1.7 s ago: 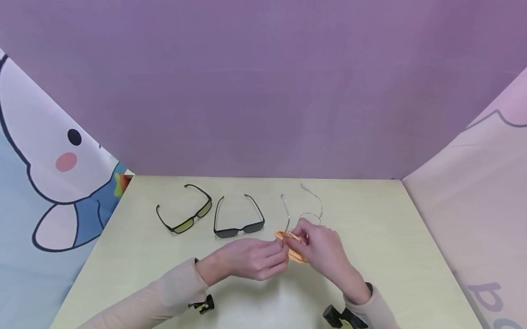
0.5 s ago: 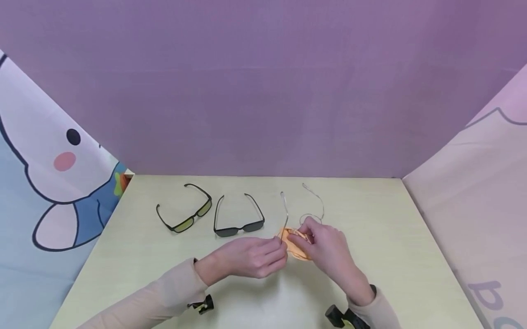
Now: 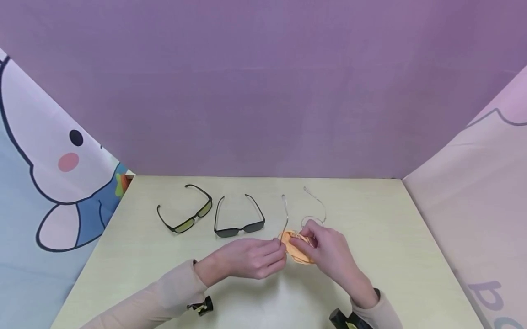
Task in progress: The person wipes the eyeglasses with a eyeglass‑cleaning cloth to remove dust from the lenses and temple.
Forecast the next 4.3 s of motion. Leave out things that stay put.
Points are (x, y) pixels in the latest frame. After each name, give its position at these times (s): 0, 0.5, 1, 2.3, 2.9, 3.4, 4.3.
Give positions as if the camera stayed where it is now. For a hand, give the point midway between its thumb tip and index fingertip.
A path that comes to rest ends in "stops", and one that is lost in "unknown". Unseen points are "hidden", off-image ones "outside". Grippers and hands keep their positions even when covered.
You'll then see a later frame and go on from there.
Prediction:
orange cleaning cloth: (298, 247) (311, 225) (305, 233) (306, 229) (304, 235) (306, 236) (312, 232)
left hand: (279, 250) (280, 254) (278, 257) (280, 261) (279, 260) (278, 256) (273, 241)
right hand: (296, 242) (313, 219) (306, 226) (306, 225) (304, 230) (306, 230) (315, 228)

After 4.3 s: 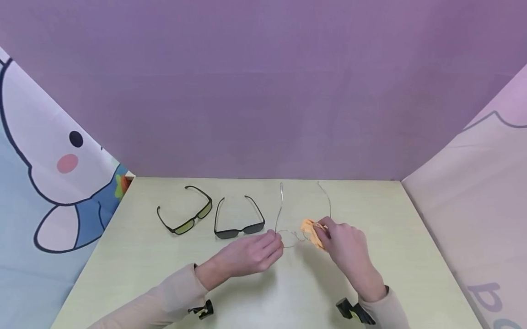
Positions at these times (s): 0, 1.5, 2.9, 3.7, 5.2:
thin wire-frame clear eyeglasses: (301, 233) (272, 198) (283, 210) (281, 212) (291, 236)
orange cleaning cloth: (313, 233) (284, 239) (287, 239) (285, 248) (300, 227)
left hand: (273, 242) (258, 221) (276, 245) (274, 248) (274, 261)
right hand: (316, 228) (290, 230) (288, 233) (285, 238) (301, 224)

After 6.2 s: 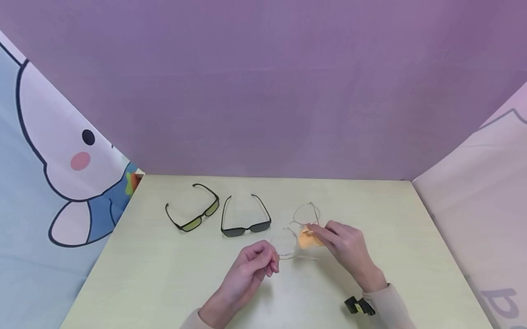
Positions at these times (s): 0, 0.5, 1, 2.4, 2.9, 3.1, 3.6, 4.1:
thin wire-frame clear eyeglasses: (297, 228) (299, 239) (302, 238) (305, 236) (309, 217) stops
orange cleaning cloth: (310, 238) (334, 221) (314, 229) (315, 250) (326, 262) (325, 263) (328, 265) (329, 258)
left hand: (275, 257) (277, 269) (281, 271) (282, 261) (296, 239) (299, 234) (299, 228) (296, 229)
right hand: (310, 231) (336, 215) (311, 223) (314, 249) (325, 260) (324, 262) (327, 261) (330, 254)

